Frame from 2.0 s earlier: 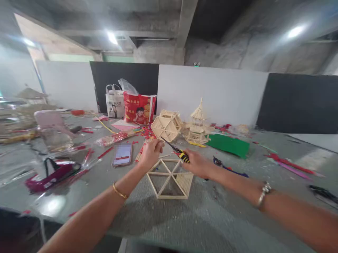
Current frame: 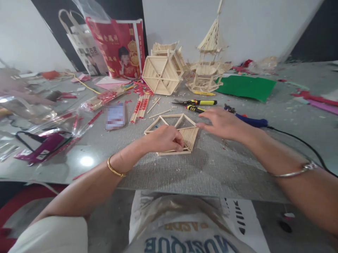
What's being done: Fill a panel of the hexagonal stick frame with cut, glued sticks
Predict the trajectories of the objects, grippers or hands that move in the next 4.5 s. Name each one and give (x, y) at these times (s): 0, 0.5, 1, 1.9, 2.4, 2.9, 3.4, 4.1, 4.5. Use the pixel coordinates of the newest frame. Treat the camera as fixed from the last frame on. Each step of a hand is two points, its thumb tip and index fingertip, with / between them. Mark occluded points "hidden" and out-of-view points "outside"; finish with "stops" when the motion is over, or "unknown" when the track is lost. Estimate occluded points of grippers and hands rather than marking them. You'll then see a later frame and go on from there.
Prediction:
left hand: (180, 149)/(183, 151) (179, 149)/(182, 154) (178, 149)/(183, 154) (175, 148)/(176, 155) (178, 149)/(182, 153) (177, 150)/(180, 154) (175, 149)/(178, 152) stops
right hand: (196, 124)/(197, 118) (198, 125)/(198, 119) (198, 127)/(197, 122) (196, 132)/(193, 128) (195, 139)/(191, 131) (194, 140)/(189, 132) (193, 140)/(190, 135) stops

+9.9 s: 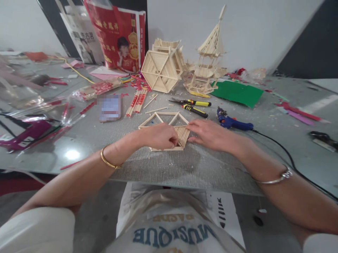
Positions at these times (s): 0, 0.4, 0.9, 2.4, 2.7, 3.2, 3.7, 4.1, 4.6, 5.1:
yellow and black snips: (189, 105) (189, 105) (189, 105) (187, 115) stops
short wooden stick piece: (178, 143) (177, 142) (175, 141) (167, 103) (166, 104) (165, 104) (165, 104) (167, 104) stops
left hand: (170, 145)/(172, 151) (170, 144)/(171, 150) (170, 141)/(173, 145) (170, 106)/(167, 107) (168, 107)/(166, 108) stops
right hand: (188, 139)/(185, 132) (190, 135)/(186, 128) (188, 113)/(192, 107) (188, 124)/(190, 114) (187, 125)/(190, 114) (186, 125)/(189, 114) (186, 126)/(190, 114) (188, 126)/(192, 115) (188, 126)/(194, 115) (186, 125)/(192, 114)

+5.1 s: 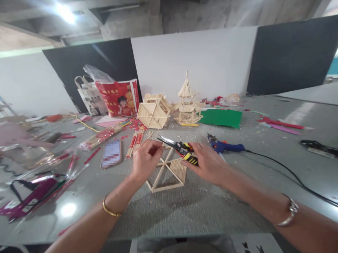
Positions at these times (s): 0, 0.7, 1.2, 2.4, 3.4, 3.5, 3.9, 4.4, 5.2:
yellow and black snips: (183, 149) (183, 149) (180, 147) (176, 144) (174, 130) (177, 133) (178, 146) stops
short wooden stick piece: (163, 145) (164, 144) (161, 143) (158, 140) (150, 135) (150, 134) (157, 139) stops
left hand: (161, 147)/(161, 148) (161, 146)/(163, 148) (158, 145)/(161, 147) (156, 143)/(159, 144) (148, 139)/(151, 142) (149, 139)/(152, 142) (153, 142)/(157, 143) stops
right hand: (182, 160)/(186, 148) (184, 157)/(185, 147) (184, 158)/(183, 146) (181, 153)/(180, 147) (177, 139)/(176, 135) (179, 143)/(178, 135) (182, 156)/(180, 145) (183, 157)/(181, 144) (183, 158)/(180, 148)

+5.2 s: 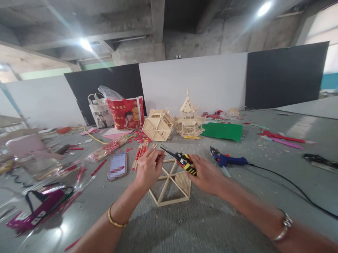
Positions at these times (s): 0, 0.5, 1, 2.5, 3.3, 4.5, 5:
yellow and black snips: (183, 160) (185, 159) (185, 161) (188, 145) (190, 151) stops
short wooden stick piece: (164, 153) (164, 152) (164, 152) (159, 148) (187, 192) (184, 193) (184, 192)
left hand: (162, 155)/(164, 156) (162, 154)/(164, 155) (162, 155)/(165, 156) (158, 152)/(160, 155) (183, 192)/(184, 195) (180, 196)/(183, 202) (178, 193)/(181, 200)
right hand: (188, 171)/(186, 160) (191, 171)/(187, 157) (191, 172)/(187, 160) (188, 153)/(190, 151) (187, 153)/(193, 151) (187, 158)/(189, 157) (186, 160)/(188, 157)

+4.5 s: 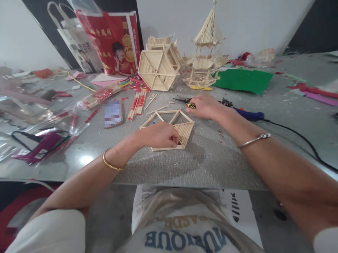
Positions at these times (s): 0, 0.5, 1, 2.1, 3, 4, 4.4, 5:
yellow and black snips: (191, 103) (190, 103) (196, 101) (196, 101) (189, 101) (191, 112) stops
short wooden stick piece: (179, 142) (179, 141) (178, 140) (176, 140) (160, 99) (162, 102) stops
left hand: (174, 144)/(177, 149) (172, 142)/(174, 148) (172, 141)/(174, 147) (171, 143)/(174, 146) (163, 101)/(160, 106) (160, 106)/(162, 108) stops
right hand: (186, 110)/(190, 108) (185, 111)/(188, 109) (180, 114)/(181, 109) unknown

